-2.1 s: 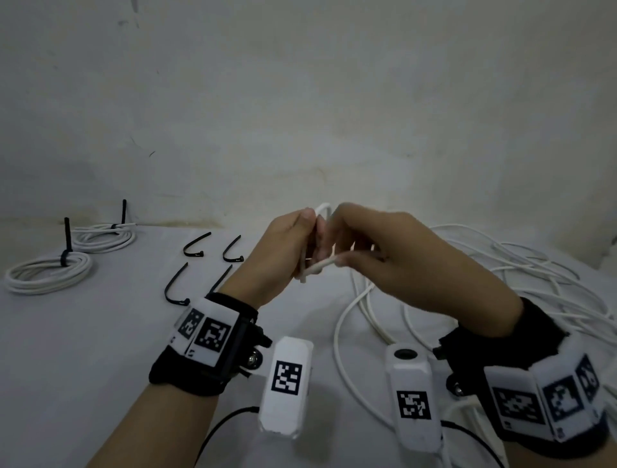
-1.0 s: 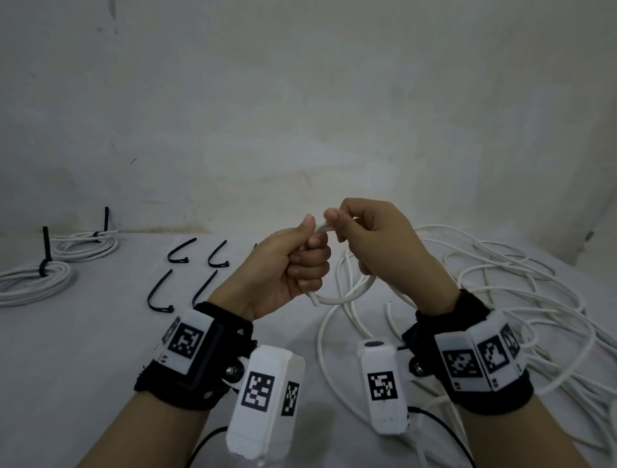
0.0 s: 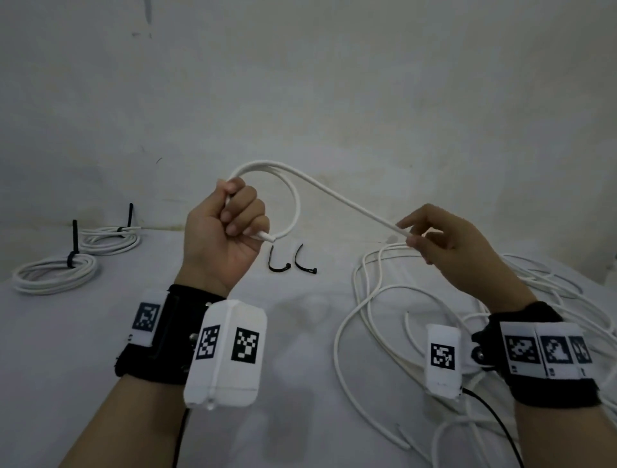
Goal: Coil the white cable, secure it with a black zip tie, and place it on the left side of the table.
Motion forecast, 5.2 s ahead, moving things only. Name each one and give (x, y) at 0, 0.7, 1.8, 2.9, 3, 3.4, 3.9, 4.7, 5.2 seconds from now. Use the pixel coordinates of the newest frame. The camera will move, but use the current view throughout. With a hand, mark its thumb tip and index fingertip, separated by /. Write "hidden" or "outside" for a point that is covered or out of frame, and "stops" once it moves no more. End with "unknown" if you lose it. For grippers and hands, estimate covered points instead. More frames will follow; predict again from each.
white cable: (270, 198) (328, 248) (344, 269) (239, 198) (245, 199) (280, 219) (334, 256) (351, 272) (336, 259)
left hand: (232, 181)/(232, 191) (309, 213)/(320, 234) (331, 224)/(326, 248) (196, 177)/(200, 192) (201, 175)/(208, 192) (251, 182)/(264, 204) (320, 215)/(321, 242) (339, 220)/(331, 253) (335, 224)/(336, 244)
right hand: (407, 239)/(401, 234) (341, 262)/(339, 264) (350, 210)/(352, 241) (379, 244)/(376, 243) (371, 255)/(371, 258) (320, 294)/(312, 298) (321, 246)/(356, 238) (335, 225)/(369, 227) (354, 229)/(348, 251)

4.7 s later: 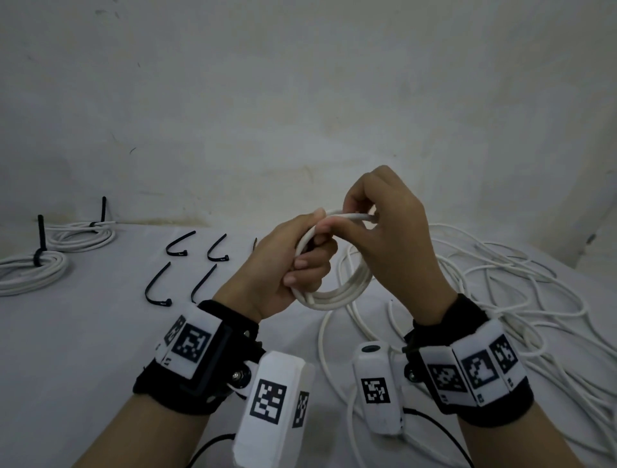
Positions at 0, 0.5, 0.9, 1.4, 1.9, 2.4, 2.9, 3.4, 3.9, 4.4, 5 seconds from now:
white cable: (334, 262) (318, 249) (319, 249) (320, 233) (320, 221) (355, 219) (369, 247) (364, 277) (368, 275) (349, 289) (329, 270)
left hand: (320, 209)/(312, 243) (317, 213)/(318, 234) (309, 200)/(293, 236) (299, 218)/(329, 261) (338, 273)/(344, 273) (322, 235)/(337, 234) (331, 241)/(357, 235) (340, 239)/(363, 242) (347, 228)/(374, 237) (350, 239)/(369, 244) (328, 220)/(343, 224)
right hand: (316, 214)/(351, 216) (336, 219)/(331, 241) (336, 199)/(333, 235) (361, 180)/(363, 223) (371, 177)/(368, 223) (408, 175)/(394, 226) (416, 206)/(417, 251) (404, 234)/(415, 271) (405, 233)/(415, 273) (377, 250)/(365, 255) (410, 258)/(406, 261)

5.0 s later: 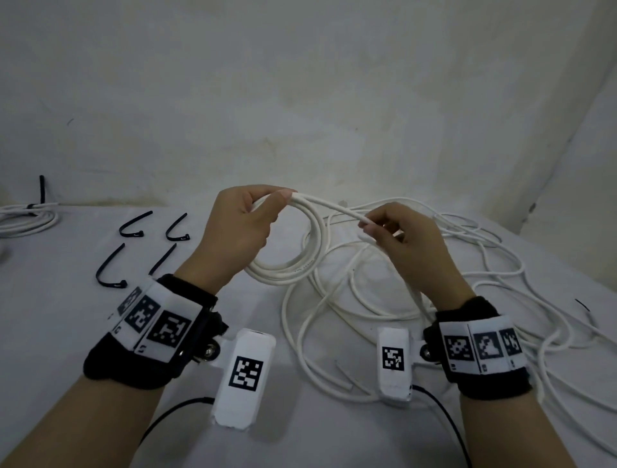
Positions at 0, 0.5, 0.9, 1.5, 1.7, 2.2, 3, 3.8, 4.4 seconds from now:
white cable: (287, 239) (277, 235) (275, 232) (271, 230) (267, 219) (275, 215) (267, 208) (278, 203) (281, 199)
left hand: (282, 188)/(298, 192) (265, 180)/(283, 182) (264, 181)/(285, 182) (265, 171)/(269, 199) (248, 162)/(246, 195) (261, 166)/(254, 197) (240, 159)/(239, 192) (229, 167)/(243, 195) (235, 165)/(244, 194)
right hand: (366, 225)/(362, 227) (375, 273)/(372, 277) (381, 268)/(385, 269) (402, 220)/(403, 217) (378, 231)/(381, 229) (346, 203)/(333, 192) (355, 182)/(342, 190) (316, 239)/(314, 203) (315, 216)/(313, 226)

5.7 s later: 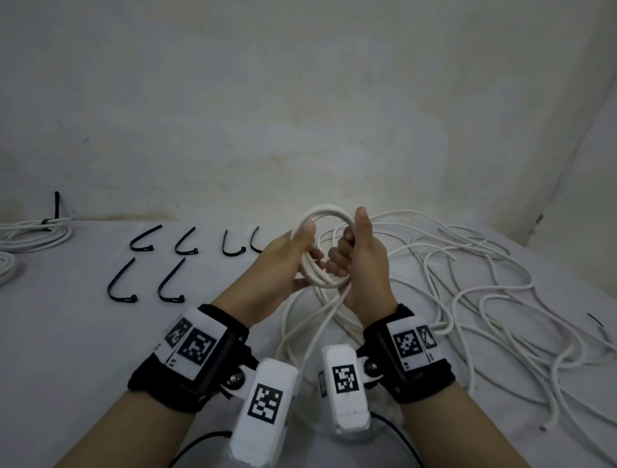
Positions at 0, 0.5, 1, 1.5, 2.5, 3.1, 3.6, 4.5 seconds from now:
white cable: (326, 246) (361, 244) (349, 241) (340, 245) (315, 249) (340, 237) (324, 241) (317, 246)
left hand: (314, 223)/(319, 251) (333, 310)/(345, 304) (302, 230)/(294, 223) (304, 248)/(323, 252) (296, 235)/(316, 224) (302, 245)/(315, 210) (287, 250)/(306, 226) (300, 234)/(305, 214)
right hand: (361, 209)/(352, 240) (401, 219)/(390, 248) (394, 218)/(376, 247) (388, 218)/(371, 249) (341, 219)/(340, 206) (375, 213)/(363, 204) (359, 214)/(343, 202) (344, 219)/(337, 203)

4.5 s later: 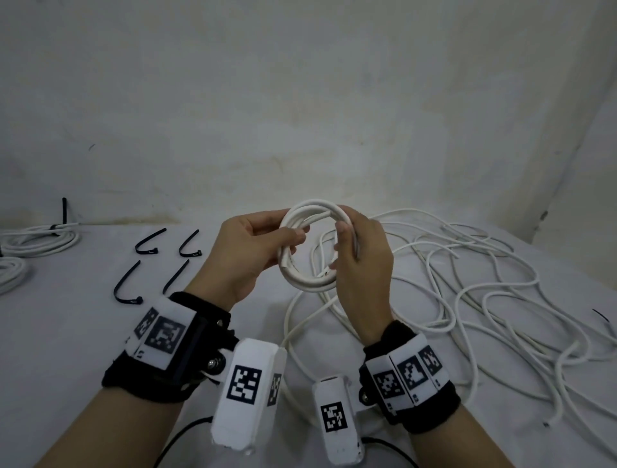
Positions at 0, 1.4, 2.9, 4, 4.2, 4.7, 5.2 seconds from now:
white cable: (316, 245) (316, 253) (313, 274) (315, 278) (318, 275) stops
black zip tie: (174, 276) (174, 276) (176, 273) (198, 272) (214, 279) (214, 263) (187, 253)
left hand: (300, 233)/(304, 213) (301, 230)/(314, 245) (180, 276)/(164, 278) (206, 276)/(209, 273) (235, 269)/(237, 264) (242, 272)/(251, 273) (232, 255)/(224, 247)
right hand: (342, 218)/(336, 203) (339, 218)/(331, 229) (344, 246)/(340, 264) (343, 244)/(339, 267) (347, 246)/(343, 266) (350, 250)/(347, 267) (350, 253)/(346, 269)

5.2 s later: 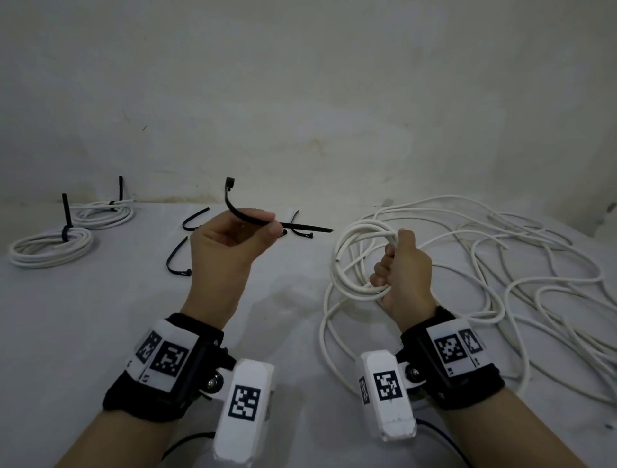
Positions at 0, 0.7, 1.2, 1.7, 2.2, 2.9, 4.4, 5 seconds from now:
white cable: (364, 260) (327, 273) (341, 268) (328, 274) (327, 270) (317, 302) (302, 305) (303, 300)
black zip tie: (260, 222) (312, 243) (333, 239) (314, 224) (309, 215) (328, 235) (304, 265) (316, 251)
left hand: (285, 231)/(278, 223) (331, 247)/(320, 253) (337, 259)/(327, 250) (333, 253)/(316, 243) (321, 235)/(324, 232) (329, 262)/(318, 262) (320, 259)/(309, 268) (326, 259)/(305, 259)
right hand: (395, 237)/(392, 253) (353, 223)/(331, 252) (363, 219)/(350, 233) (347, 222)/(348, 243) (351, 218)/(356, 247) (333, 235)/(336, 222) (325, 252)/(314, 236) (329, 227)/(335, 233)

